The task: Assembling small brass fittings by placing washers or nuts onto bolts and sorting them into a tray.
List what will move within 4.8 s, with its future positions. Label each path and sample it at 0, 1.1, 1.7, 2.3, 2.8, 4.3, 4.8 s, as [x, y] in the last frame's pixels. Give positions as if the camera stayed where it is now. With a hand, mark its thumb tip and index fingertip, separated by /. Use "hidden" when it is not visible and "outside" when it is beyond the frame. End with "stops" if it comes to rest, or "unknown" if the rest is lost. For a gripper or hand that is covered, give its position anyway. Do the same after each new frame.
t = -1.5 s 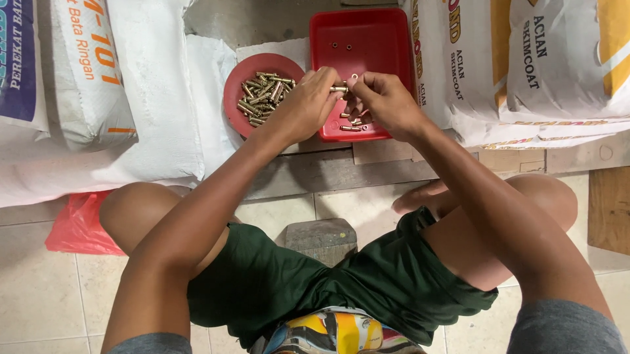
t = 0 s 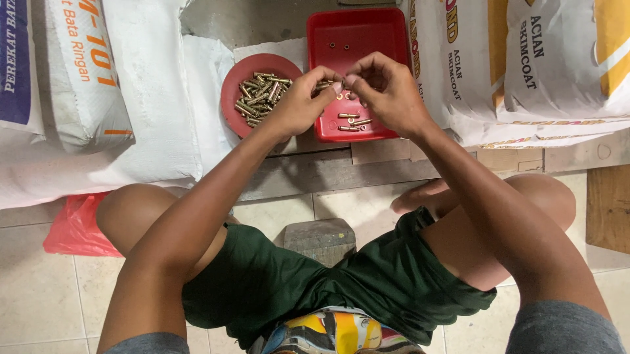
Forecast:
left hand: [341, 85]/[343, 83] [337, 79]/[344, 81] [338, 83]/[340, 85] [341, 85]/[342, 79] [344, 89]/[339, 81] [341, 85]/[341, 77] [338, 77]/[330, 86]
right hand: [348, 79]/[350, 78] [349, 75]/[357, 84] [345, 79]/[352, 88] [349, 74]/[353, 77] [348, 75]/[352, 95] [346, 87]/[350, 79] [346, 83]/[353, 75]

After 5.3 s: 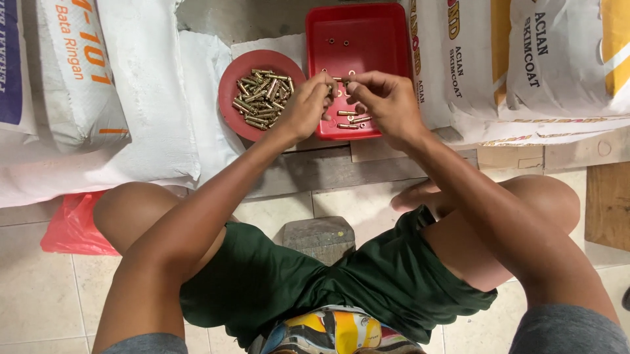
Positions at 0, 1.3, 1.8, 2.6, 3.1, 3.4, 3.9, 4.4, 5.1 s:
brass anchor bolt: [329, 91] [337, 91] [334, 90] [327, 66] [334, 83] [338, 92] [352, 76] [357, 68] [320, 83]
left hand: [325, 88]/[337, 96] [342, 67]/[348, 96] [341, 63]/[344, 59] [341, 64]/[343, 68] [342, 82]/[348, 98] [336, 85]/[344, 83] [338, 74]/[341, 72] [341, 69]/[344, 68] [329, 89]/[328, 89]
right hand: [349, 87]/[345, 80] [340, 92]/[339, 87] [341, 97]/[332, 87] [364, 58]/[358, 61] [337, 112]/[335, 103] [354, 92]/[352, 86] [370, 78]/[364, 77] [376, 67]/[370, 68] [384, 78]/[378, 76]

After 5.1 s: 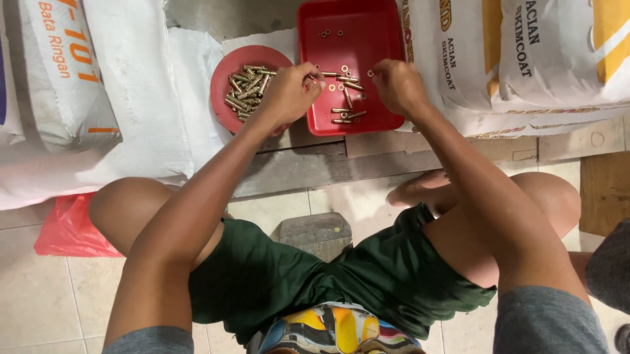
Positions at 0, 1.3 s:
left hand: [322, 83]/[321, 84] [273, 88]/[269, 82]
right hand: [377, 72]/[371, 70] [325, 83]/[327, 78]

